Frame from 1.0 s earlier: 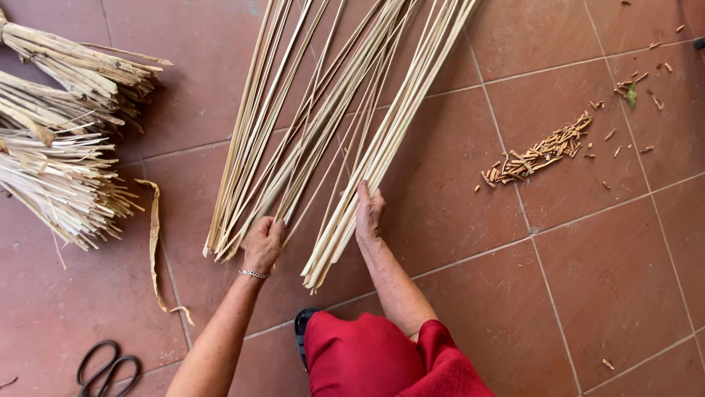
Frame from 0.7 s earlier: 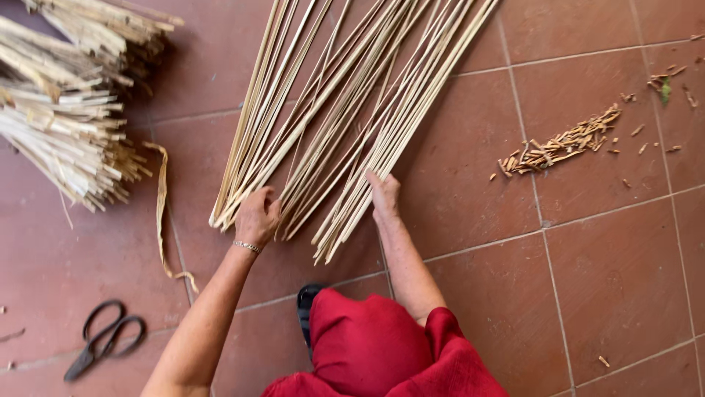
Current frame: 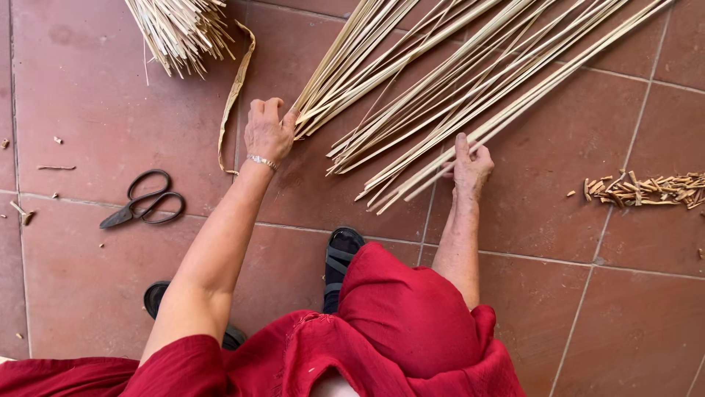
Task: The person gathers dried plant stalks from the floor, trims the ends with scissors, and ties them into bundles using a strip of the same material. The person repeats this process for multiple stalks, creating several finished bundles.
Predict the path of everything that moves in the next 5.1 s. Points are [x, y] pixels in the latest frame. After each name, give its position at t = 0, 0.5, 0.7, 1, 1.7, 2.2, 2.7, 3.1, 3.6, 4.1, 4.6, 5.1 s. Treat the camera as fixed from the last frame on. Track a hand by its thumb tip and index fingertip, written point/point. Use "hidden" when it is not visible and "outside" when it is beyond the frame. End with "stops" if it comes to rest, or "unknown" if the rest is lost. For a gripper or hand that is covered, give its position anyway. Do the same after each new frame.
bunch of long dried stalks: [435, 88] [450, 77] [443, 81] [438, 82] [427, 86] [420, 86] [414, 91] [438, 79] [451, 68] [469, 62] [475, 59] [462, 59]
left hand: [298, 113]/[285, 101] [283, 81]/[279, 82] [267, 74]/[263, 61] [342, 124]/[327, 120] [315, 108]/[314, 89] [338, 127]/[340, 125] [331, 135]/[328, 120] [362, 188]/[368, 176] [356, 168]/[360, 159] [360, 121]/[354, 111] [356, 123]/[351, 132] [333, 144]/[336, 133]
right hand: [457, 133]/[465, 138] [418, 138]/[425, 134] [408, 139]/[415, 131] [386, 119]/[395, 128] [402, 127]/[403, 125] [408, 124]/[415, 126] [447, 126]/[466, 127] [462, 126]/[498, 110] [460, 135]/[491, 127] [433, 105]/[451, 92] [438, 110]/[458, 92] [451, 119]/[460, 112]

